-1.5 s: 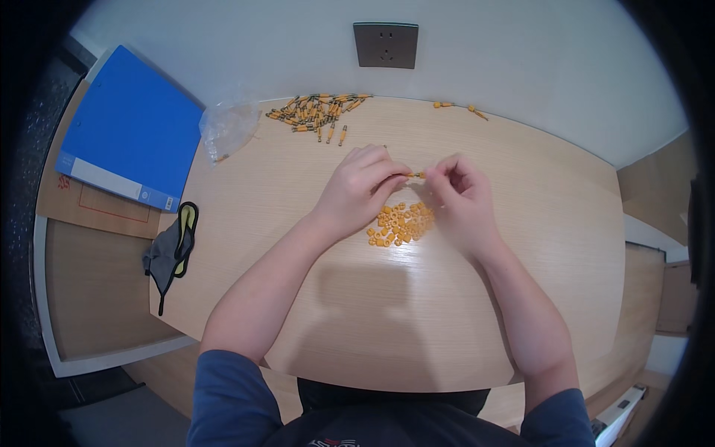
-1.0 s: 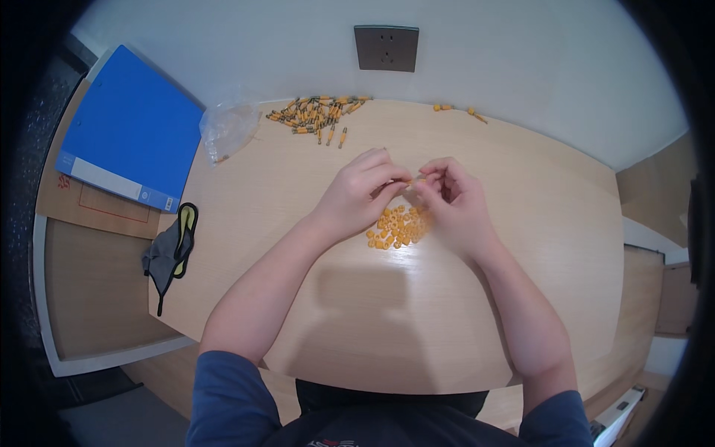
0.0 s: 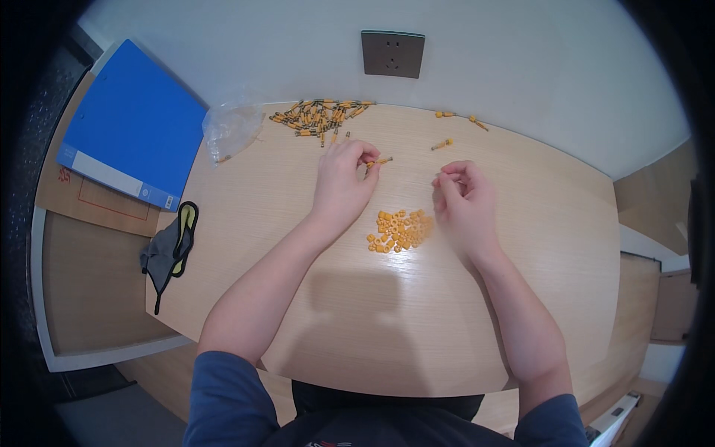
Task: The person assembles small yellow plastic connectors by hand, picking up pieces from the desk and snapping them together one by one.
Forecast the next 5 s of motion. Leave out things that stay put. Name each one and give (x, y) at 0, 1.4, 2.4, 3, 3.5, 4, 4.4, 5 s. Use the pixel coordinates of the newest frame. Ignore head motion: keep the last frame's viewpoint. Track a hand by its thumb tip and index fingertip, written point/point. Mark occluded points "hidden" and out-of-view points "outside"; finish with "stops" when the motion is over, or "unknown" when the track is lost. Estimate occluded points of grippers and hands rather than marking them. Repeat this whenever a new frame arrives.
yellow connector with metal tip: (441, 144) (433, 166) stops
yellow connector with metal tip: (380, 162) (427, 176) stops
yellow connector with metal tip: hidden (370, 162) (380, 160) (406, 175) (409, 177) (411, 179) stops
left hand: (373, 167)/(371, 157) (369, 170)/(368, 156) (380, 166)/(384, 159) (403, 187)/(396, 180) (392, 168)/(391, 164) (405, 186)/(402, 183) (404, 190)/(405, 188) (401, 190)/(406, 184)
right hand: (444, 175)/(444, 168) (414, 216)/(417, 207) (412, 199)/(419, 202) (421, 187)/(419, 177) (414, 194)/(414, 184) (423, 188)/(423, 177) (421, 190)/(420, 175) (420, 188)/(424, 169)

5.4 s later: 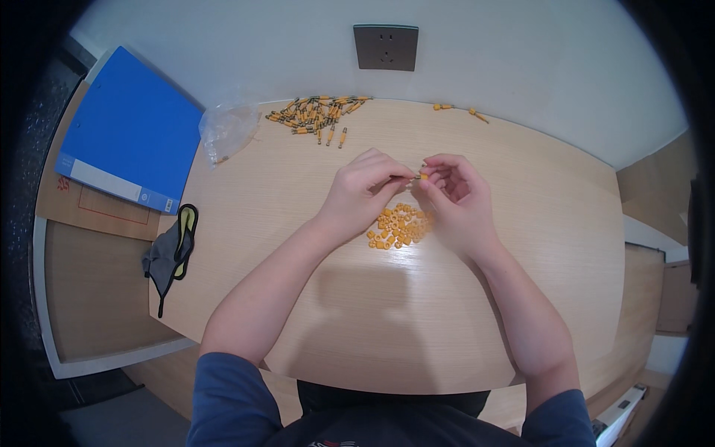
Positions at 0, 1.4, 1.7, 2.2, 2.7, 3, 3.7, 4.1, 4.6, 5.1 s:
yellow connector with metal tip: (431, 158) (431, 158) (431, 158) (431, 158) (431, 158) (450, 160) (473, 112) stops
yellow connector with metal tip: (422, 168) (422, 168) (422, 168) (422, 168) (422, 168) (442, 171) (493, 125) stops
yellow connector with metal tip: (416, 177) (420, 183) (417, 183) (420, 183) (432, 181) (437, 173) (440, 139) stops
yellow connector with metal tip: (343, 137) (343, 137) (343, 137) (343, 137) (343, 137) (343, 137) (343, 137) (346, 133) (370, 152) (401, 160)
small yellow plastic cap: (423, 175) (427, 183) (424, 183) (426, 183) (435, 191) hidden hidden hidden hidden hidden
left hand: (402, 184)/(410, 176) (400, 186)/(410, 182) (398, 187)/(408, 182) (402, 189)/(410, 184) (385, 156)/(387, 150) (385, 157)/(388, 151) (376, 156)/(376, 149) (353, 159)/(351, 142) (363, 158)/(363, 154) (389, 167)/(389, 156)
right hand: (421, 183)/(424, 161) (426, 180)/(427, 182) (427, 177)/(428, 186) (421, 186)/(424, 189) (437, 177)/(443, 185) (458, 163)/(448, 175) (436, 179)/(435, 187) (414, 209)/(418, 201) (407, 210)/(414, 207) (420, 183)/(420, 183)

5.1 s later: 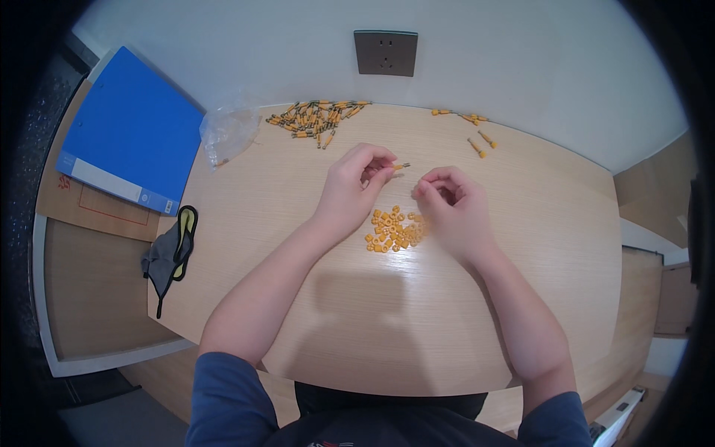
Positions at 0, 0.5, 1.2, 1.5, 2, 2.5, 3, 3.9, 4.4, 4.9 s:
yellow connector with metal tip: (400, 165) (410, 179) (414, 183) (420, 185) (414, 180) (414, 183) (413, 186) (417, 191) (438, 162) (418, 161)
left hand: (388, 171)/(388, 161) (398, 183)/(401, 173) (400, 189)/(409, 180) (401, 191)/(410, 183) (400, 189)/(406, 180) (397, 188)/(406, 181) (393, 193)/(402, 192) (387, 168)/(390, 163) stops
right hand: (418, 188)/(418, 188) (420, 186)/(420, 179) (419, 187)/(419, 185) (421, 184)/(422, 188) (423, 183)/(425, 169) (420, 187)/(423, 189) (419, 186)/(419, 189) (425, 184)/(425, 184) (446, 170)/(442, 174) (446, 172)/(439, 156)

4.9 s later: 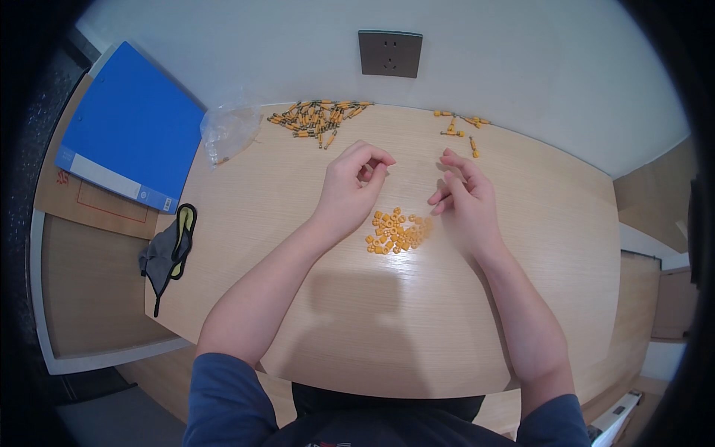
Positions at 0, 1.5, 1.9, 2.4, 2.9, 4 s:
yellow connector with metal tip: (331, 140) (371, 155) (398, 170) (409, 188) (397, 171) (412, 184)
left hand: (385, 168)/(389, 165) (365, 160)/(366, 140) (389, 174)/(394, 155) (404, 193)/(412, 181) (392, 178)/(397, 163) (402, 189)/(407, 180)
right hand: (447, 174)/(440, 157) (410, 211)/(404, 206) (405, 222)/(399, 211) (400, 229)/(404, 219) (394, 231)/(401, 224) (421, 186)/(422, 178)

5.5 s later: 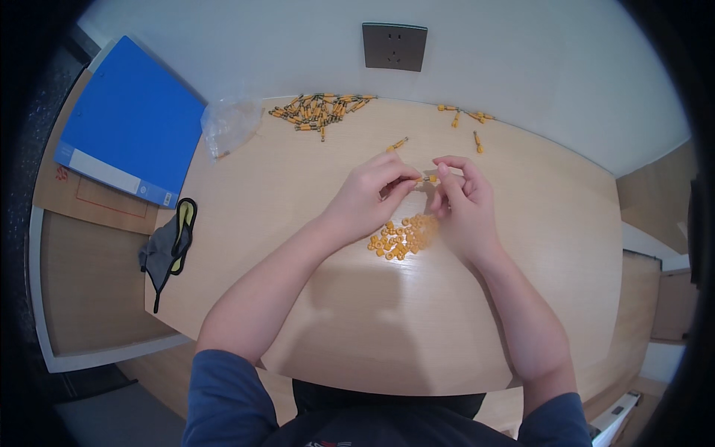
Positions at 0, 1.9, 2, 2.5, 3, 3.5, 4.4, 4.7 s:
yellow connector with metal tip: (398, 144) (398, 144) (398, 144) (398, 144) (398, 144) (398, 144) (403, 149) (414, 149)
yellow connector with metal tip: (422, 181) (427, 186) (427, 186) (421, 183) (417, 179) (430, 170) (384, 101) (384, 101)
left hand: (412, 187)/(415, 181) (409, 187)/(419, 181) (409, 187)/(419, 181) (408, 185)/(415, 179) (409, 182)/(417, 174) (388, 166)/(401, 162) (387, 171)/(399, 158) (405, 187)/(419, 178)
right hand: (434, 176)/(434, 162) (432, 175)/(430, 194) (431, 175)/(429, 193) (426, 182)/(424, 189) (423, 186)/(419, 178) (426, 188)/(423, 183) (433, 183)/(432, 175) (422, 190)/(422, 175)

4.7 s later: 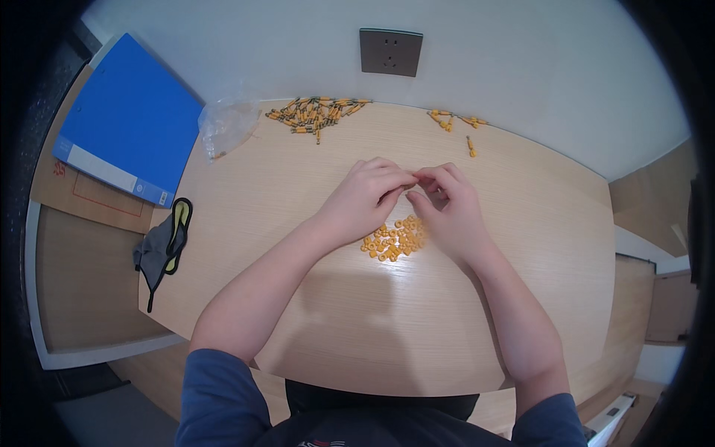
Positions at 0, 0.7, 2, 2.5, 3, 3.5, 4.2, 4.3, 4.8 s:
yellow connector with metal tip: (407, 153) (434, 153) (416, 185) stops
yellow connector with metal tip: hidden hidden (322, 137) (327, 137) (347, 131) (382, 147) (381, 156) stops
left hand: (399, 190)/(413, 182) (365, 158)/(374, 158) (327, 146)/(313, 141) (329, 142)/(315, 141) (333, 140)/(326, 140) (372, 151)/(368, 151) (375, 153)/(370, 154) stops
right hand: (415, 193)/(415, 178) (433, 178)/(437, 167) (418, 194)/(418, 194) (391, 236)/(386, 221) (388, 239)/(389, 234) (388, 250)/(393, 241) stops

